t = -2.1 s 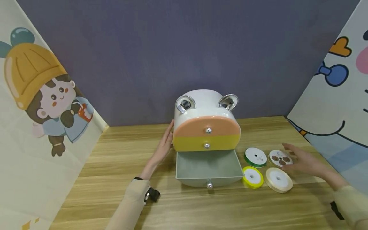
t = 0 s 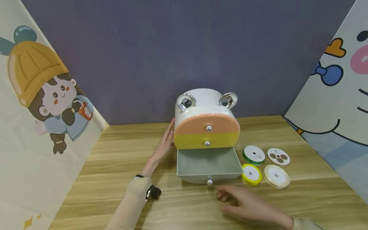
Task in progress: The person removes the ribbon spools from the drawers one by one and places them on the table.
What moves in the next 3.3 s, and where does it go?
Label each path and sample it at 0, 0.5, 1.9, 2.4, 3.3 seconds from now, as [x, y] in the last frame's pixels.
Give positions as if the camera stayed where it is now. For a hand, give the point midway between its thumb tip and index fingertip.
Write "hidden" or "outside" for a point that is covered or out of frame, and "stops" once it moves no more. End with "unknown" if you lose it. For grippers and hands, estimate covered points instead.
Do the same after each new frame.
gray-green drawer with silver knob: [209, 168] [209, 168] [208, 163] [208, 160] [207, 155]
right hand: [221, 201] [210, 193] [208, 180] [207, 174] [206, 167]

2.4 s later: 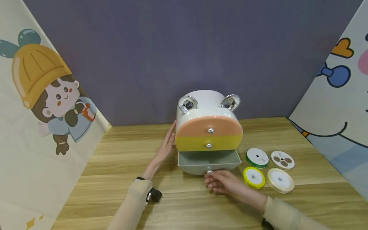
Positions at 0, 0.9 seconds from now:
right hand: [209, 177] [207, 169]

